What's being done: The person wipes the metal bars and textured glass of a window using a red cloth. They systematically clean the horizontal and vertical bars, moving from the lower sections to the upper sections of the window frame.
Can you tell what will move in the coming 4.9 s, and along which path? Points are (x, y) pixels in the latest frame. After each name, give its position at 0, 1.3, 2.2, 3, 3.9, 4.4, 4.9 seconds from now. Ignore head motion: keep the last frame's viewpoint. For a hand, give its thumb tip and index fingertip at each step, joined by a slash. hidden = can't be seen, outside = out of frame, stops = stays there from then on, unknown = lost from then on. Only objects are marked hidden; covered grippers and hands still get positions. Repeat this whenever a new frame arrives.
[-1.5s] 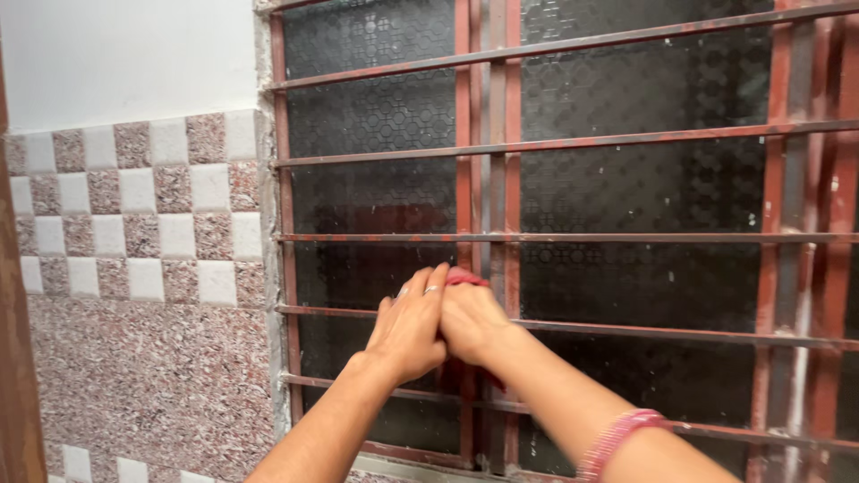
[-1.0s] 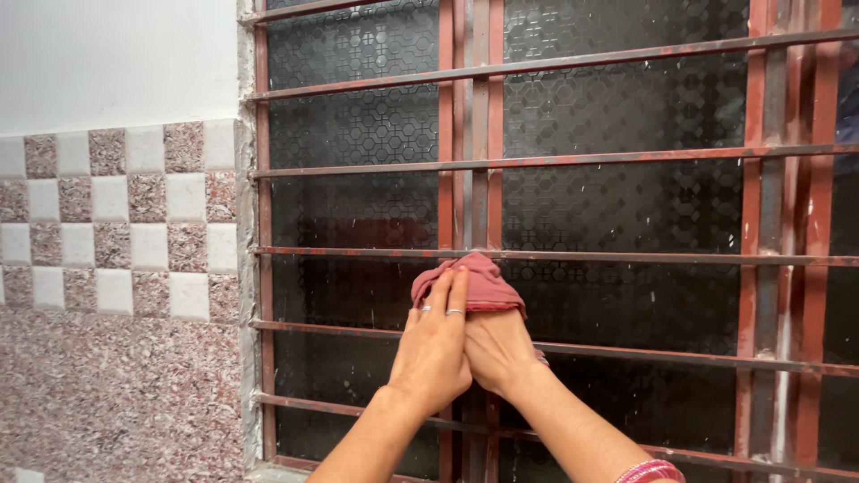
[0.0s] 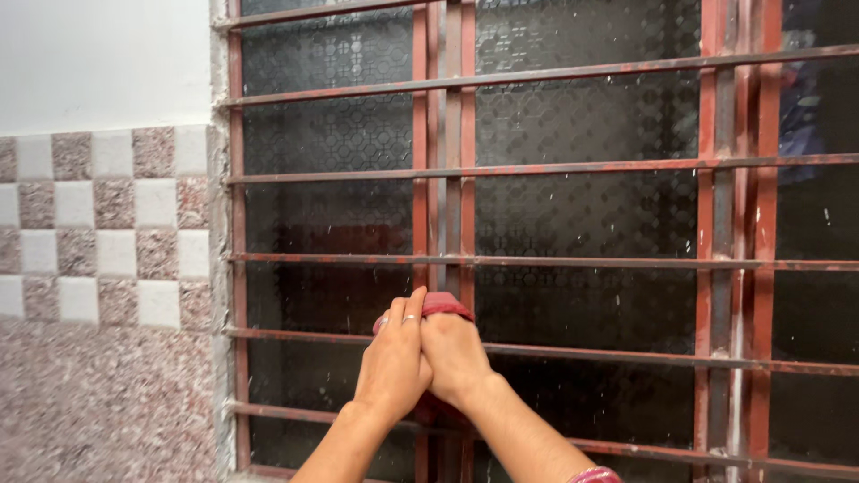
red cloth: (440, 307) (400, 337) (273, 324) (382, 377) (244, 375) (357, 379) (372, 398)
left hand: (413, 346)/(420, 289) (358, 390)/(360, 326) (233, 376)/(240, 309) (363, 385)/(352, 376) (232, 436)/(219, 382) (357, 431)/(336, 371) (344, 463)/(339, 416)
right hand: (409, 344)/(407, 336) (385, 363)/(373, 338) (242, 362)/(239, 338) (372, 412)/(350, 376) (235, 401)/(223, 367) (373, 416)/(355, 384) (340, 429)/(334, 401)

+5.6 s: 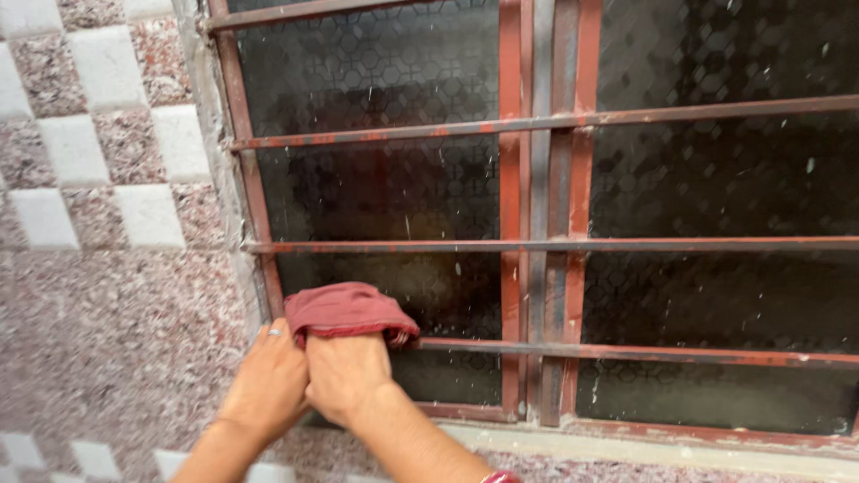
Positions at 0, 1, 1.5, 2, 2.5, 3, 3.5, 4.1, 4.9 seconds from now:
red cloth: (346, 313) (492, 382) (414, 378) (323, 370) (477, 383) (557, 253) (542, 293) (558, 244) (528, 178)
left hand: (321, 376)/(319, 342) (471, 466)/(466, 384) (354, 431)/(346, 399) (303, 435)/(288, 395) (457, 463)/(443, 414) (524, 346)/(512, 276) (546, 397)/(516, 325) (503, 293)/(511, 248) (496, 230)/(471, 178)
right hand: (317, 367)/(315, 318) (510, 450)/(482, 398) (407, 422)/(386, 373) (342, 422)/(319, 386) (498, 428)/(475, 405) (537, 283)/(516, 254) (519, 311)/(505, 289) (544, 274)/(512, 234) (509, 210)/(512, 167)

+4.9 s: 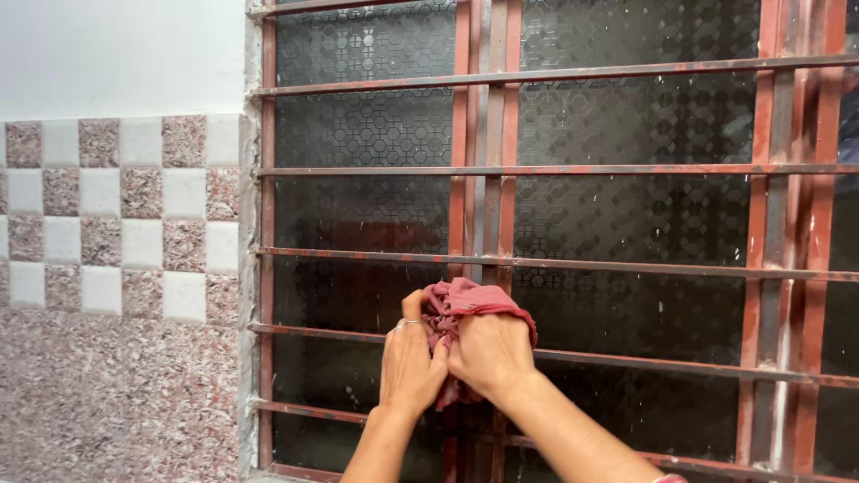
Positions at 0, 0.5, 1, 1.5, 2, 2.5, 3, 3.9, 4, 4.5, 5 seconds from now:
red cloth: (463, 305) (467, 279) (467, 334) (481, 315) (548, 335) (590, 359) (523, 404) (729, 426) (731, 432) (608, 425) (469, 379)
left hand: (440, 340)/(425, 298) (455, 354)/(445, 293) (458, 368)/(444, 291) (457, 374)/(449, 297) (506, 389)/(505, 327) (527, 399)/(531, 342) (484, 468)/(475, 398) (674, 469)/(675, 432) (672, 470)/(672, 435) (545, 454)/(552, 428) (424, 441)/(427, 388)
right hand: (443, 329)/(448, 299) (465, 308)/(472, 309) (484, 320)/(495, 322) (474, 342)/(472, 315) (524, 346)/(520, 329) (558, 374)/(565, 329) (509, 423)/(506, 398) (709, 471)/(696, 421) (708, 479)/(693, 420) (567, 472)/(577, 411) (456, 401)/(442, 368)

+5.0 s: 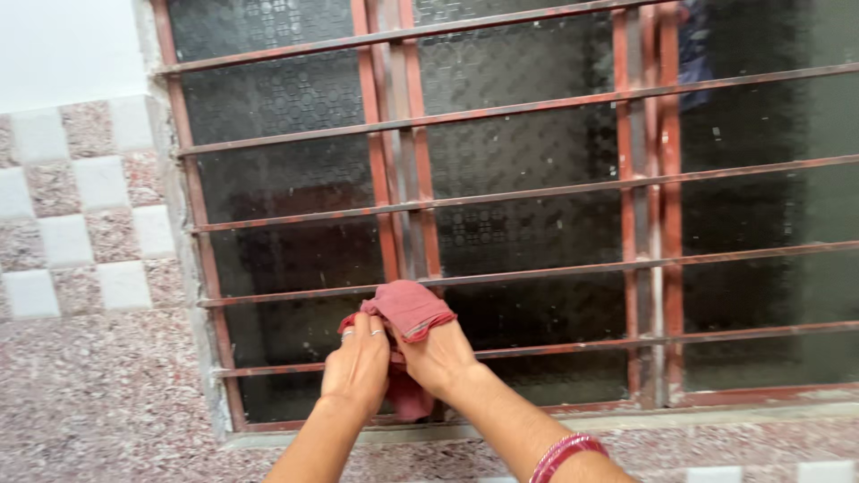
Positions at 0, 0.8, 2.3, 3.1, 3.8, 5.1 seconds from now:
red cloth: (405, 313) (410, 325) (541, 256) (541, 161) (530, 165) (581, 83)
left hand: (376, 372)/(374, 329) (374, 368)/(376, 350) (493, 265)/(504, 240) (512, 218)/(516, 162) (521, 217)/(506, 163) (581, 138)/(562, 97)
right hand: (392, 328)/(376, 303) (393, 353)/(380, 324) (559, 277)/(555, 229) (554, 193)/(561, 149) (551, 201)/(543, 178) (601, 139)/(581, 91)

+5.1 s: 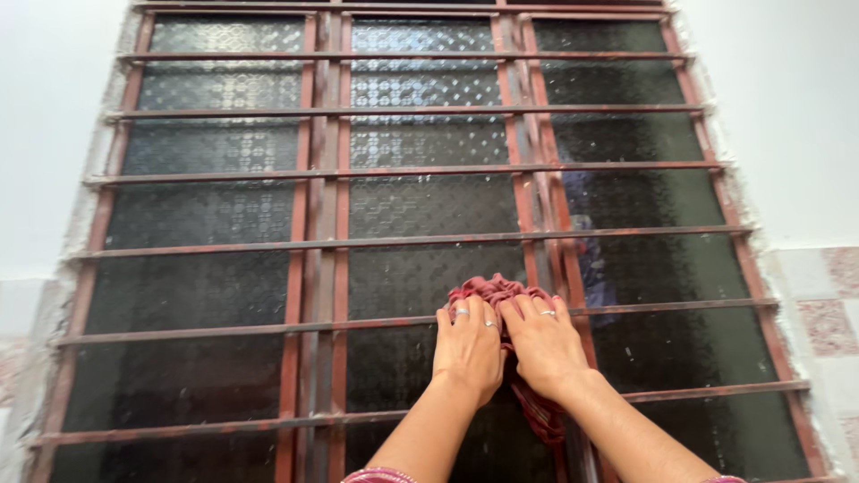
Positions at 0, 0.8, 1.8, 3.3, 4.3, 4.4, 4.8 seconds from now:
red cloth: (499, 298) (480, 202) (414, 260) (308, 289) (187, 292) (195, 300) (266, 301)
left hand: (502, 351)/(483, 308) (471, 250)/(462, 214) (404, 312)/(399, 268) (292, 346)/(279, 314) (184, 344)/(167, 322) (195, 348)/(173, 332) (255, 343)/(235, 314)
right hand: (523, 353)/(500, 305) (506, 258)/(489, 214) (424, 322)/(416, 267) (323, 329)/(303, 301) (199, 321)/(198, 285) (212, 327)/(209, 296) (277, 312)/(280, 287)

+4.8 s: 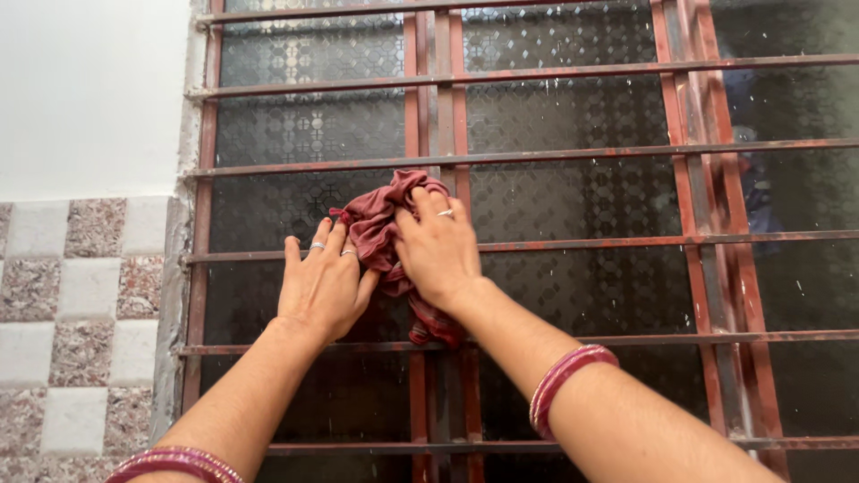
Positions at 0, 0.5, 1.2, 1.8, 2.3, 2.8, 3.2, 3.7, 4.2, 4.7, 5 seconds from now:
red cloth: (383, 228) (295, 214) (280, 228) (395, 260) (384, 313) (449, 221) (479, 261) (653, 279) (580, 319) (514, 148) (530, 39)
left hand: (374, 271)/(349, 241) (276, 266)/(256, 232) (282, 291)/(259, 247) (387, 348)/(371, 301) (400, 391)/(387, 356) (436, 301)/(420, 241) (476, 352)/(466, 301) (646, 362)/(628, 309) (582, 389)/(571, 366) (496, 227)/(487, 192) (504, 103)/(498, 50)
right hand: (397, 240)/(398, 213) (309, 233)/(311, 203) (295, 276)/(272, 248) (405, 323)/(380, 283) (400, 354)/(383, 315) (449, 280)/(430, 224) (493, 324)/(468, 275) (675, 326)/(661, 293) (590, 352)/(591, 309) (542, 185)/(529, 142) (552, 80)/(556, 17)

